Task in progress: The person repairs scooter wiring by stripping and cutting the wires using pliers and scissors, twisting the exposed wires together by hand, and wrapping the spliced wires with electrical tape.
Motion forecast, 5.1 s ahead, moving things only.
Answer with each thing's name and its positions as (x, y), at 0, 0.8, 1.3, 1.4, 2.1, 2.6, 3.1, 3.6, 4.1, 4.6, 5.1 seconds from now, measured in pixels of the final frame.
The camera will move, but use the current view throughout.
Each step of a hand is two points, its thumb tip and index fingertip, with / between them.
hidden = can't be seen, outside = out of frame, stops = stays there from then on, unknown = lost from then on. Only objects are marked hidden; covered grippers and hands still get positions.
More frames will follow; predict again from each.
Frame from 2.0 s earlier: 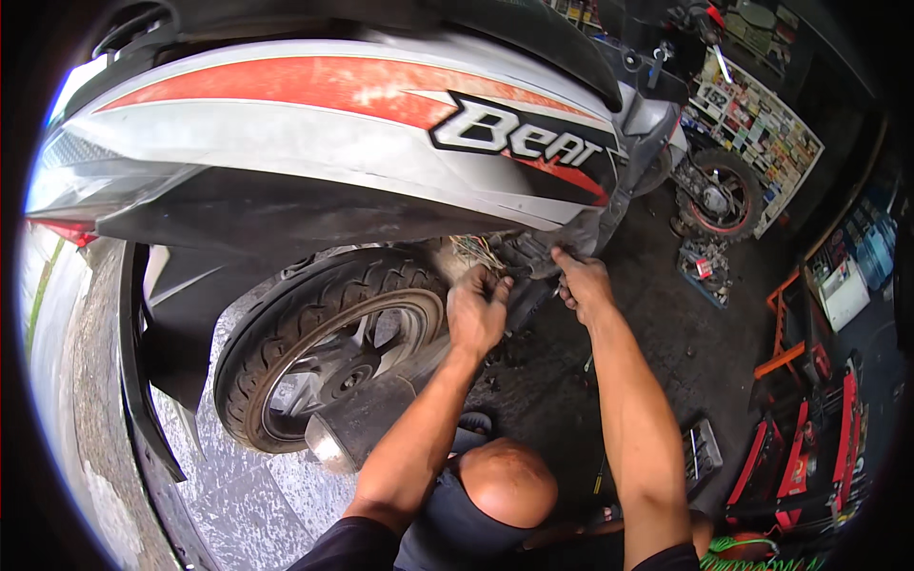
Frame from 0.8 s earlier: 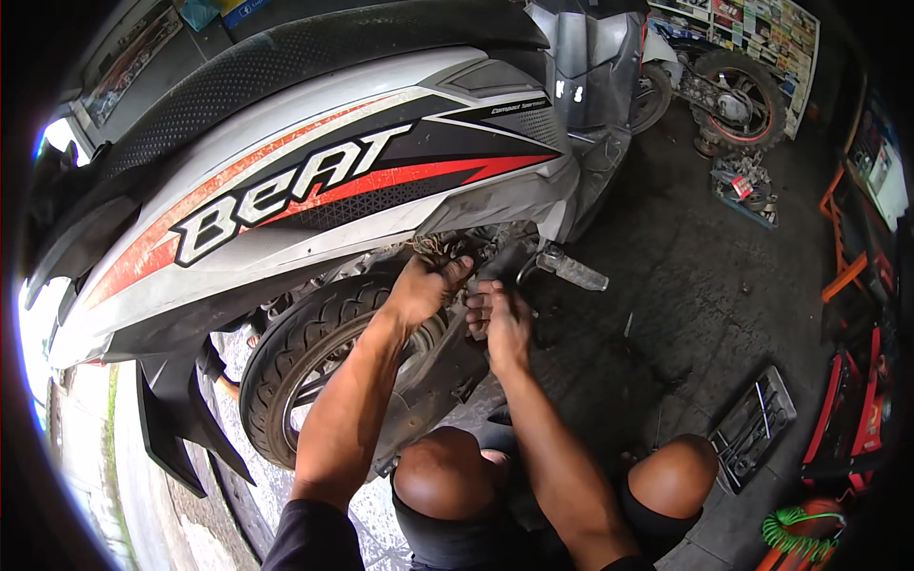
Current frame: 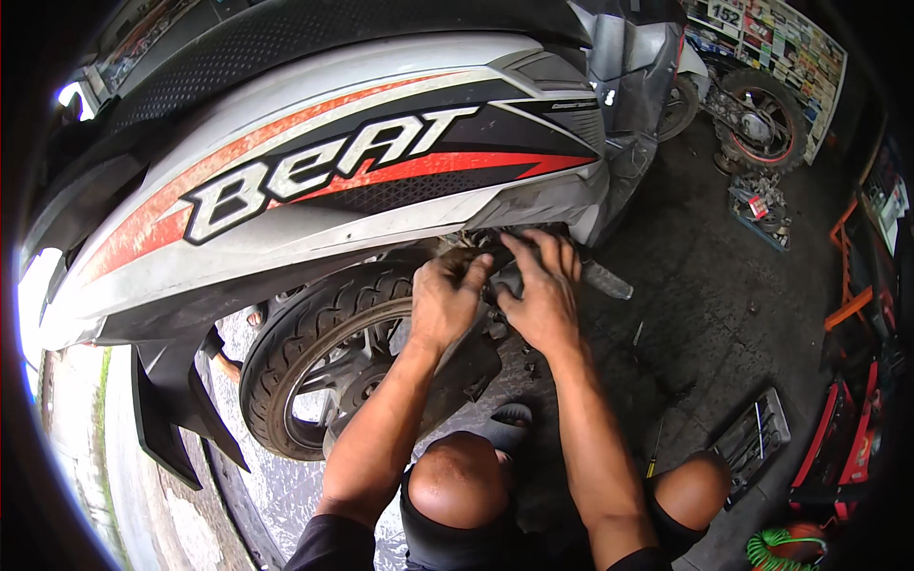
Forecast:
multicolored wire bundle with black sleeve: (468, 246) (473, 241) (466, 240) (466, 240) (474, 248) (509, 258) (522, 254) (523, 266) (516, 263) (515, 263) (478, 249)
left hand: (488, 260)/(481, 268) (518, 259)/(507, 261) (570, 312)/(561, 286) (577, 317)/(569, 295) (508, 273)/(500, 273) (501, 270)/(508, 246) (515, 264)/(509, 247) (514, 274)/(510, 260) (497, 271)/(500, 246) (494, 252)/(502, 267) (502, 256)/(501, 260)
right hand: (513, 276)/(514, 240) (534, 239)/(544, 248) (528, 258)/(557, 261) (522, 264)/(556, 264) (517, 261)/(514, 222) (518, 260)/(541, 253) (536, 252)/(545, 267) (552, 277)/(562, 289) (550, 283)/(560, 289) (546, 291)/(554, 293) (541, 358)/(540, 322)

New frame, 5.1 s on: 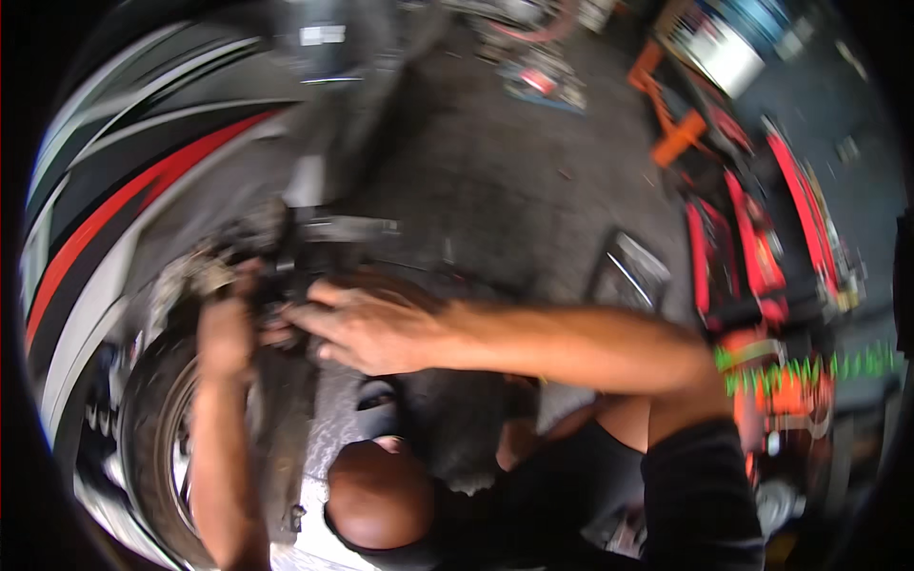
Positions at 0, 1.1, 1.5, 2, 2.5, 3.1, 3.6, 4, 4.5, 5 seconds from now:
orange-handled pliers: hidden hidden (616, 219) (332, 322) (293, 326) (263, 302) (249, 301) (253, 304) (255, 304) (244, 301)
multicolored wire bundle with black sleeve: (228, 268) (216, 267) (209, 240) (212, 243) (202, 250) (206, 245) (209, 241) (209, 244) (215, 248) (201, 268)
left hand: (248, 264)/(258, 264) (243, 293)/(235, 299) (260, 270)/(232, 234) (239, 242)/(231, 247) (229, 237)/(220, 241) (205, 231)/(208, 229) (208, 257)/(216, 276) (223, 279)/(201, 263) (233, 282)/(226, 278) (214, 281)/(213, 307)
right hand: (335, 349)/(313, 313) (609, 382)/(604, 371) (640, 297)/(595, 218) (351, 341)/(368, 328) (307, 345)/(291, 332) (287, 323)/(252, 319) (284, 325)/(237, 312) (268, 330)/(242, 317) (276, 340)/(247, 330) (258, 328)/(239, 319)

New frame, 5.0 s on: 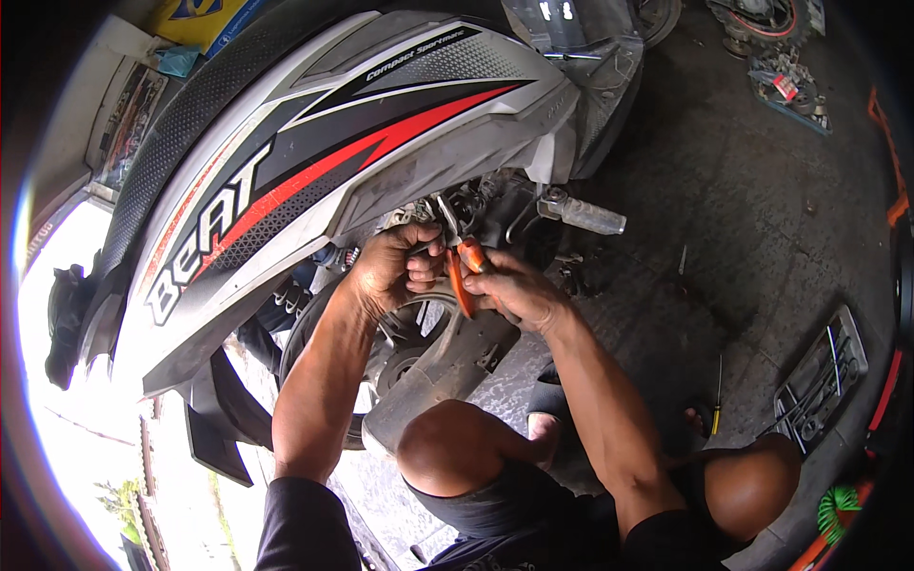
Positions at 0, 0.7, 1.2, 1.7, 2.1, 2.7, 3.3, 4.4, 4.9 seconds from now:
orange-handled pliers: (461, 251) (474, 258) (474, 251) (472, 261) (486, 260) (480, 252) (483, 249) (641, 265) (580, 282)
multicolored wire bundle with black sleeve: (424, 214) (433, 209) (423, 211) (424, 217) (445, 211) (430, 210) (428, 217) (429, 217) (426, 203)
left hand: (434, 229)/(428, 250) (454, 245)/(434, 230) (439, 225)/(433, 243) (442, 226)/(436, 248) (447, 238)/(429, 219) (444, 233)/(446, 228) (447, 228)/(460, 251) (552, 315)/(549, 273) (461, 220)/(453, 232)
right hand: (467, 279)/(453, 265) (464, 283)/(464, 264) (475, 277)/(461, 261) (464, 285)/(460, 278) (482, 284)/(472, 267) (484, 281)/(475, 260) (487, 275)/(469, 253) (635, 296)/(627, 254) (575, 310)/(570, 287)

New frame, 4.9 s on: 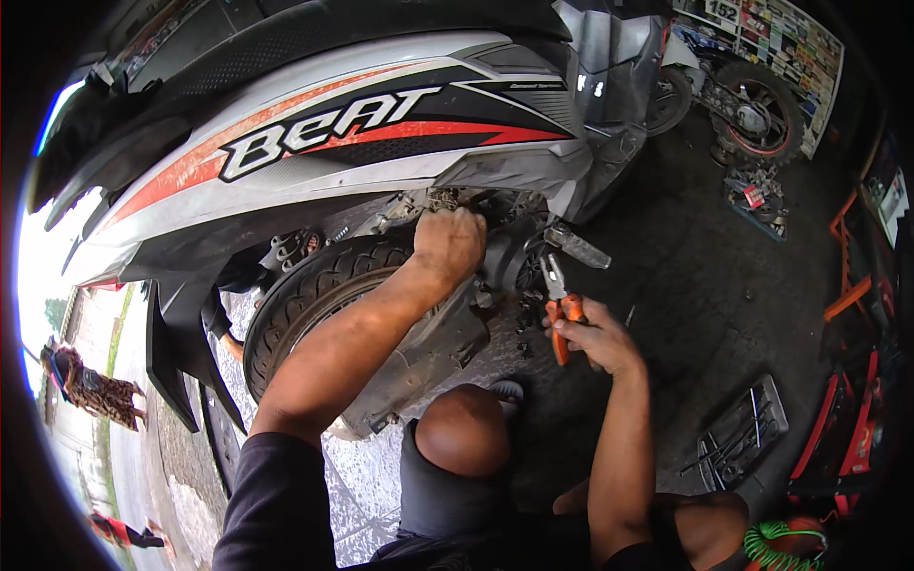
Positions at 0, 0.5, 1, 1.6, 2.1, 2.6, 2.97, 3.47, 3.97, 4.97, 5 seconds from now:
orange-handled pliers: (561, 303) (511, 297) (505, 292) (498, 271) (506, 273) (495, 271) (496, 265) (498, 264) (500, 267) (518, 336) (537, 335)
multicolored wire bundle with black sleeve: (450, 203) (457, 218) (466, 226) (464, 227) (458, 214) stops
left hand: (475, 226)/(461, 235) (484, 255)/(466, 253) (489, 268)/(476, 271) (483, 243)/(492, 271) (474, 247)/(461, 225) (473, 235)/(467, 250) (470, 237)/(469, 256) (476, 241)/(466, 258) (480, 254)/(464, 264) (445, 328)/(446, 309) (466, 340)/(472, 317)
right hand: (554, 323)/(550, 306) (506, 315)/(500, 301) (499, 315)/(488, 302) (488, 290)/(482, 274) (486, 287)/(486, 284) (491, 291)/(487, 283) (487, 286)/(482, 271) (491, 287)/(484, 273) (493, 287)/(490, 282) (511, 359)/(510, 345) (537, 359)/(535, 346)

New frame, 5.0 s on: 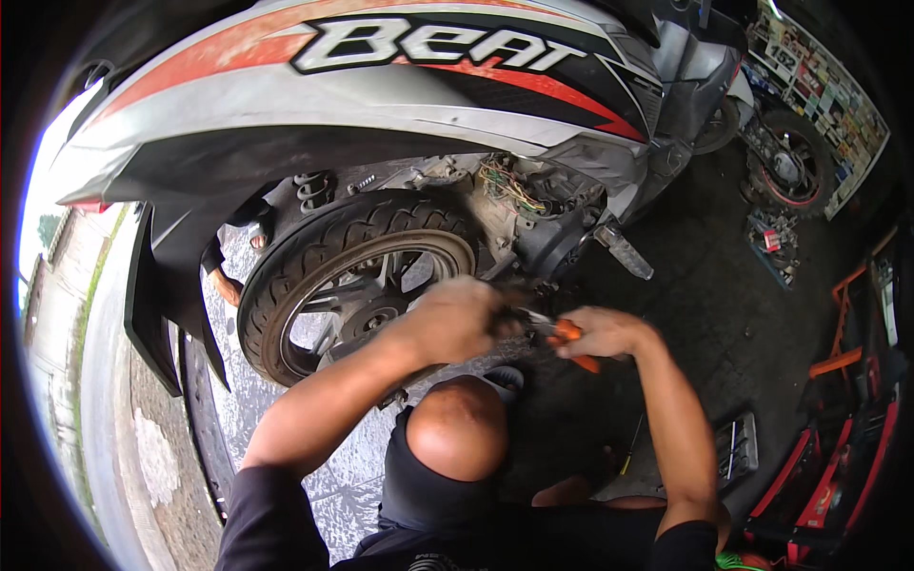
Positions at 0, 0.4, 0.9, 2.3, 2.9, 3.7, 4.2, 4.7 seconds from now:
orange-handled pliers: (560, 330) (594, 409) (572, 402) stops
left hand: (497, 324)/(505, 300) (580, 307)/(586, 300) (514, 203)/(525, 195) (516, 199)/(526, 195) (525, 205)/(530, 211) (506, 207)/(521, 212) (507, 200)/(525, 206) (530, 196)/(524, 213)
right hand: (556, 354)/(554, 340) (585, 398)/(595, 390) (556, 214)/(557, 187) (547, 202)/(555, 196) (550, 212)/(553, 203) (551, 211)/(553, 204) (529, 224)/(533, 213) (561, 218)/(552, 232)

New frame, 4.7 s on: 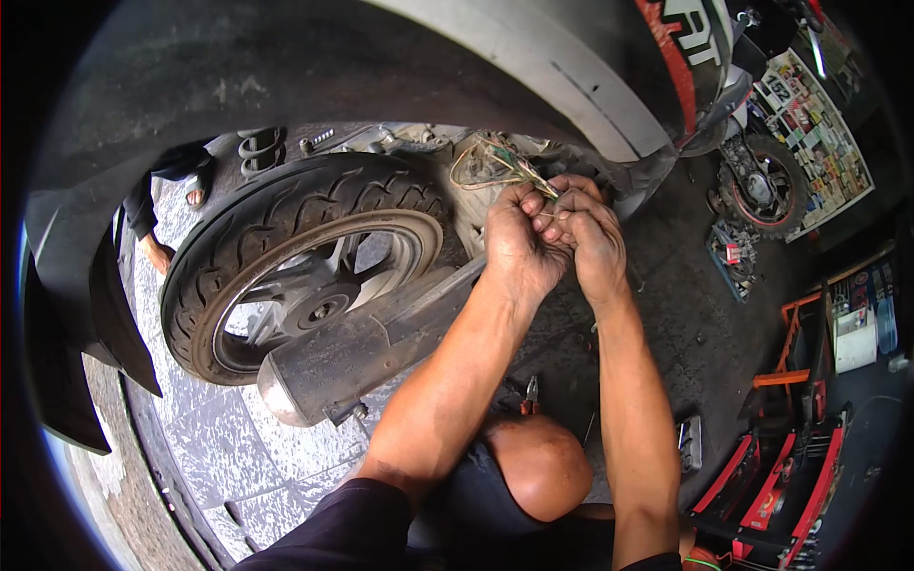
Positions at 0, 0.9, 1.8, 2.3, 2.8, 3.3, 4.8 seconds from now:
multicolored wire bundle with black sleeve: (526, 171) (521, 176) (521, 179) (524, 180) (523, 181) (524, 183) (511, 188)
left hand: (527, 183)/(522, 203) (538, 225)/(544, 211) (541, 219)/(544, 219) (532, 225)/(533, 223) (532, 227)/(535, 225) (540, 222)/(538, 228) (501, 221)/(497, 226)
right hand: (565, 216)/(550, 231) (562, 225)/(556, 223) (555, 223)/(554, 212) (557, 222)/(555, 216) (549, 226)/(548, 218) (553, 224)/(551, 216) (562, 416)/(566, 418)

